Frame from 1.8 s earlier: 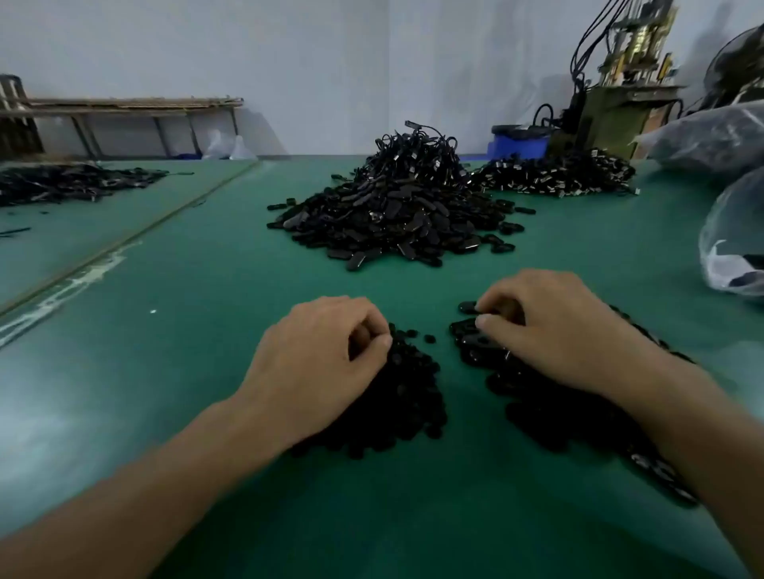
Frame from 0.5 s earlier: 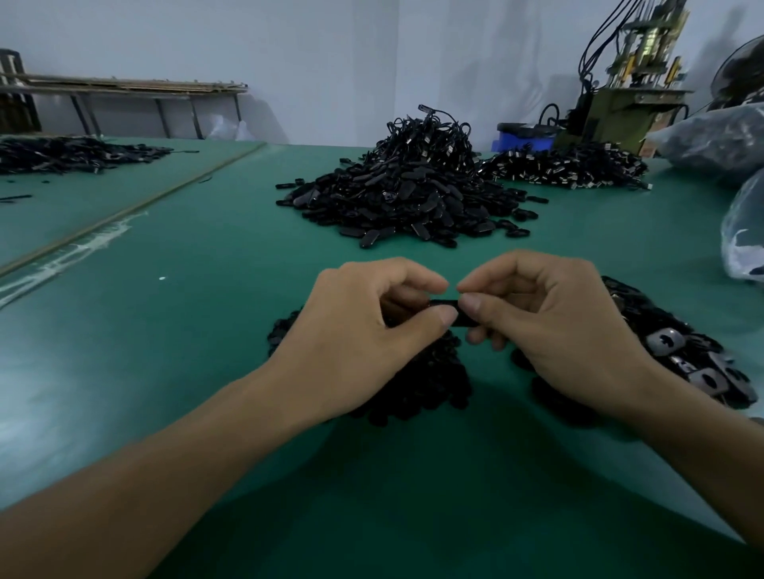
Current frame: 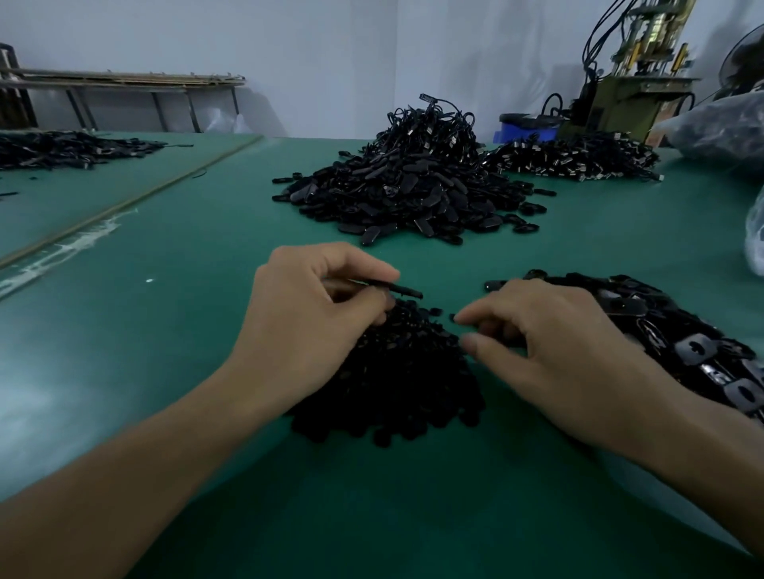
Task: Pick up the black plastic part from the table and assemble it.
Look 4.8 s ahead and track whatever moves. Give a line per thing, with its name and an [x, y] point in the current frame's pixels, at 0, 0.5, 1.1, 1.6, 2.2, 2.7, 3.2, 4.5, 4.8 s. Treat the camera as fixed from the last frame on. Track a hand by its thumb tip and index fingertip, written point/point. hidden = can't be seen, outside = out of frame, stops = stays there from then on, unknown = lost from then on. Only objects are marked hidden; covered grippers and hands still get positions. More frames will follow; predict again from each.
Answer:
black oblong plastic shell: [389, 288] [381, 258] [407, 275] [414, 277] [430, 290] [432, 290] [425, 294] [436, 309] [345, 238]
left hand: [383, 295]/[397, 285] [385, 282]/[381, 256] [407, 290]/[395, 272] [411, 297]/[406, 270] [437, 310]/[435, 274] [439, 313]/[442, 285] [433, 308]/[434, 285] [429, 326]/[426, 298] [340, 247]/[331, 235]
right hand: [464, 335]/[445, 320] [444, 374]/[431, 357] [462, 325]/[440, 296] [474, 299]/[455, 284] [449, 304]/[456, 300] [441, 311]/[438, 296] [435, 314]/[430, 295] [446, 319]/[441, 314] [516, 285]/[494, 265]

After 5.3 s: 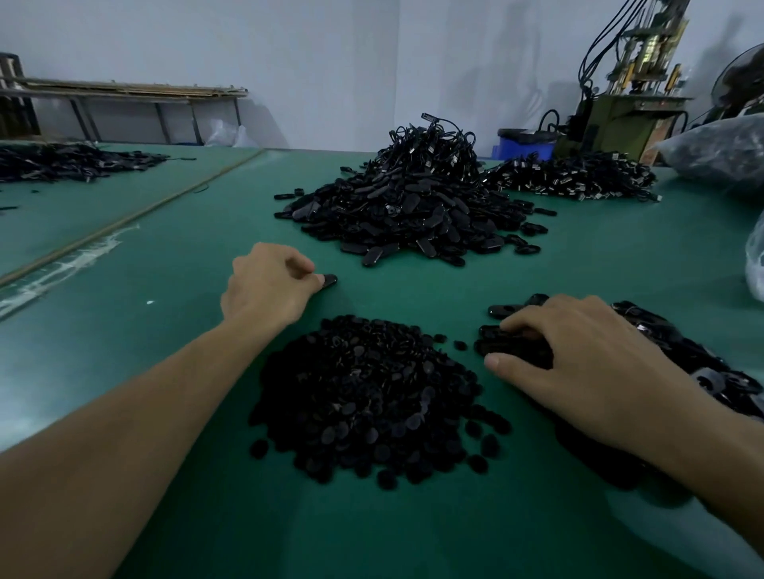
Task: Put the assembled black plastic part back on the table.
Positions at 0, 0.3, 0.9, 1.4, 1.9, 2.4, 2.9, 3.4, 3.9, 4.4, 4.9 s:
black oblong plastic shell: [325, 282] [310, 295] stops
black oblong plastic shell: hidden hidden hidden [437, 296] [409, 309] [385, 299] [394, 303] [423, 322] stops
left hand: [324, 271]/[317, 267] [330, 245]/[328, 261] [355, 256]/[365, 288] [425, 298]/[427, 285] [407, 309]/[411, 297] [371, 297]/[379, 284] [385, 302]/[391, 285] [410, 320]/[427, 304] [419, 325]/[427, 306] [415, 324]/[418, 302] [422, 329]/[429, 307]
right hand: [487, 352]/[495, 329] [493, 357]/[509, 361] [485, 303]/[503, 292] [451, 301]/[454, 292] [436, 344]/[432, 315] [426, 368]/[420, 369] [432, 360]/[424, 375] [443, 351]/[442, 351] [444, 328]/[429, 326] [439, 328]/[435, 316] [433, 326]/[437, 324]

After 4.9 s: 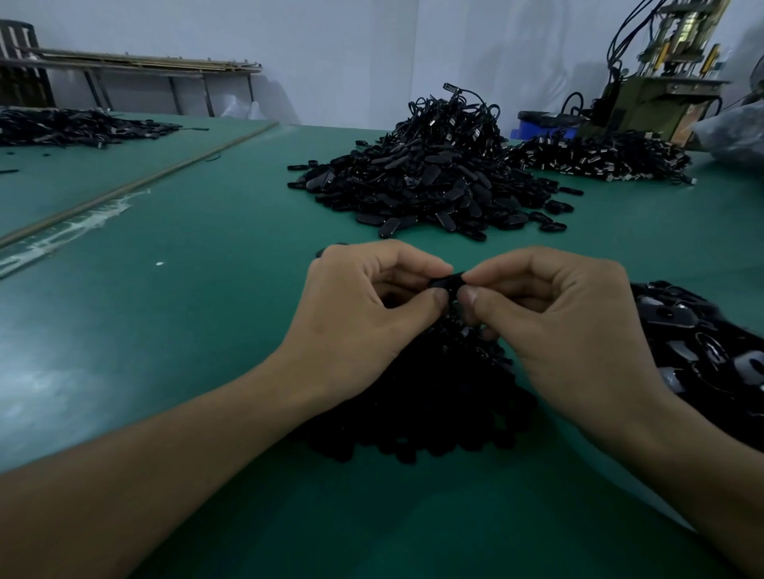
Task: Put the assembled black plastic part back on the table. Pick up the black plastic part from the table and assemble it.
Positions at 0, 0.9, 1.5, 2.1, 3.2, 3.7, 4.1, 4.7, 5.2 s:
black oblong plastic shell: [448, 285] [433, 291] [446, 290] [446, 290] [327, 254] [349, 261] hidden hidden hidden
black oblong plastic shell: hidden hidden hidden hidden hidden hidden [496, 261] [456, 282] [458, 265]
left hand: [446, 294]/[456, 271] [446, 301]/[455, 273] [451, 302]/[452, 270] [449, 307]/[447, 276] [326, 253]/[319, 236] [341, 226]/[350, 225] [423, 251]/[430, 244] [450, 286]/[459, 256] [447, 265]/[442, 231]
right hand: [458, 292]/[464, 288] [450, 298]/[443, 287] [459, 301]/[457, 284] [459, 298]/[453, 295] [517, 299]/[501, 285] [497, 294]/[520, 313] [506, 255]/[520, 288] [469, 281]/[471, 283] [473, 276]/[480, 274]

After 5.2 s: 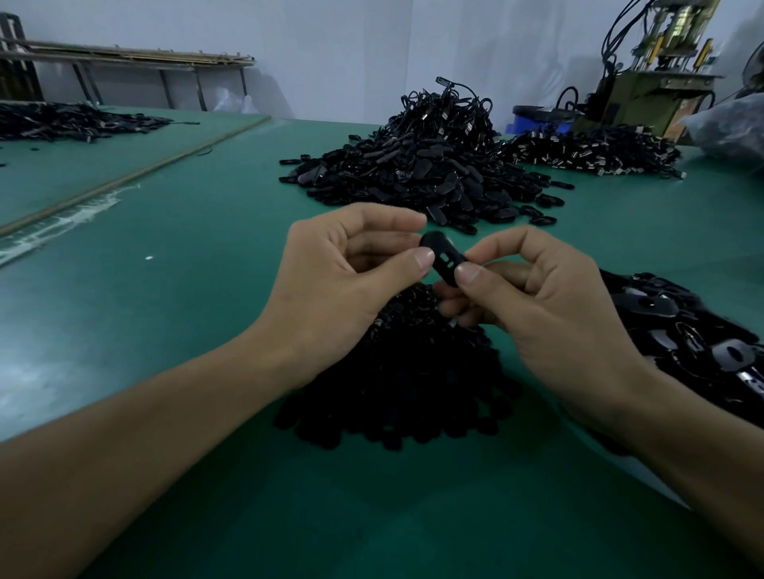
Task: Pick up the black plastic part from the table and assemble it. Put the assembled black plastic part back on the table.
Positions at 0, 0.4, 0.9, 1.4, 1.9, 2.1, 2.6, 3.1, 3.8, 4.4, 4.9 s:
black oblong plastic shell: [444, 257] [419, 228] [402, 233] [420, 260] [437, 273] [432, 276] [436, 275] [439, 282] [432, 276] stops
left hand: [433, 257]/[428, 223] [414, 243]/[429, 221] [399, 241]/[401, 219] [417, 262]/[423, 235] [430, 279]/[446, 257] [437, 285]/[456, 260] [443, 281]/[457, 257] [444, 298]/[456, 275] [441, 293]/[445, 264] [437, 292]/[446, 262] [435, 291]/[440, 272]
right hand: [459, 268]/[466, 265] [434, 308]/[425, 298] [435, 315]/[432, 325] [459, 273]/[429, 259] [446, 285]/[444, 257] [441, 287]/[439, 288] [450, 281]/[446, 277] [443, 285]/[455, 283] [446, 284]/[448, 277] [450, 281]/[450, 279] [452, 277]/[443, 275]

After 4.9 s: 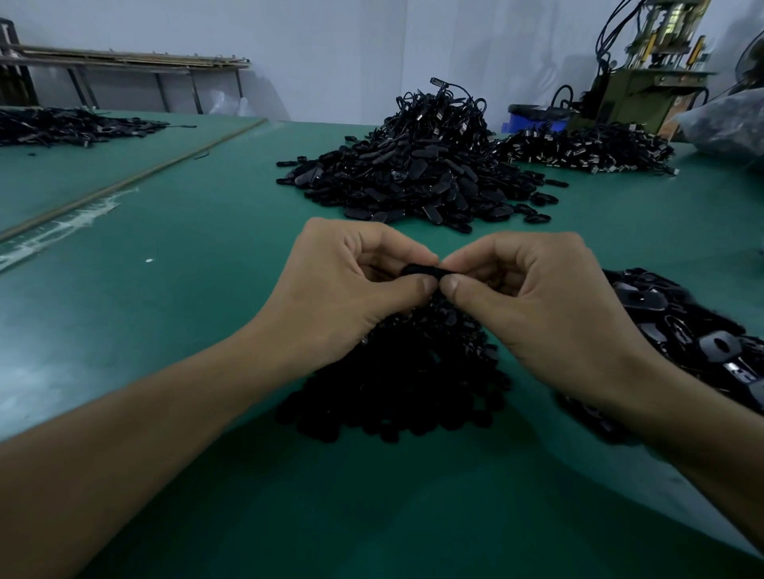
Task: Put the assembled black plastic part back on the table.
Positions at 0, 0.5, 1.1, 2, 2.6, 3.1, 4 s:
black oblong plastic shell: [426, 273] [302, 242] hidden hidden hidden hidden hidden
black oblong plastic shell: hidden hidden hidden [436, 264] [443, 237] [411, 234] [405, 254]
left hand: [430, 289]/[434, 270] [303, 238]/[296, 223] [323, 234]/[316, 229] [431, 267]/[447, 259] [446, 272]/[444, 252] [391, 231]/[413, 231] [393, 247]/[398, 232]
right hand: [446, 274]/[437, 273] [490, 292]/[496, 300] [480, 264]/[475, 273] [443, 270]/[446, 259] [453, 269]/[450, 245] [409, 333]/[409, 324] [441, 298]/[423, 296]

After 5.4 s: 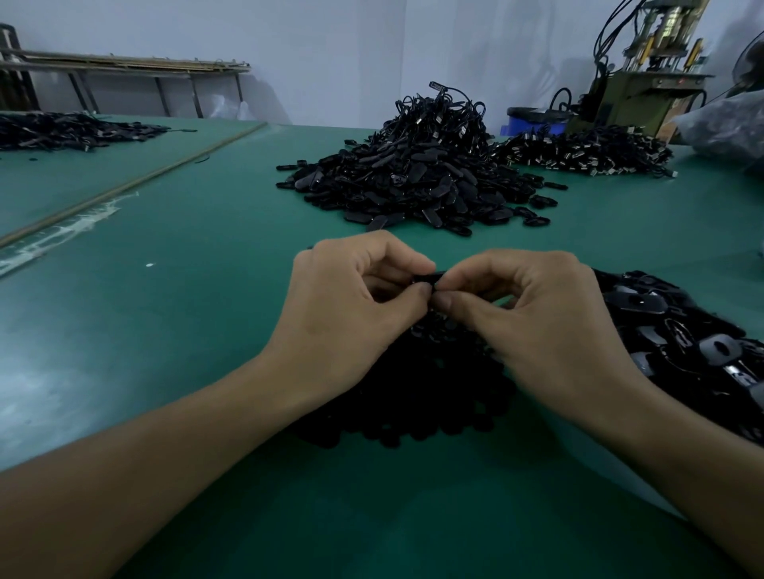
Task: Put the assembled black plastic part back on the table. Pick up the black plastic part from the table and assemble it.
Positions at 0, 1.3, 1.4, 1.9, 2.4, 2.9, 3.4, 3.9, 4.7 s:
black oblong plastic shell: [429, 281] [423, 279] [429, 279] [434, 277] [429, 276] [309, 231] [318, 260] hidden hidden
left hand: [429, 288]/[439, 270] [435, 288]/[432, 269] [438, 287]/[434, 264] [432, 293]/[434, 270] [425, 287]/[427, 273] [307, 231]/[301, 208] [324, 250]/[321, 252] [374, 239]/[384, 249] [416, 285]/[421, 291]
right hand: [431, 296]/[432, 294] [435, 292]/[432, 278] [439, 286]/[437, 260] [443, 289]/[448, 282] [438, 282]/[443, 281] [496, 290]/[482, 278] [511, 291]/[513, 293] [510, 277]/[499, 276] [509, 279]/[509, 266]

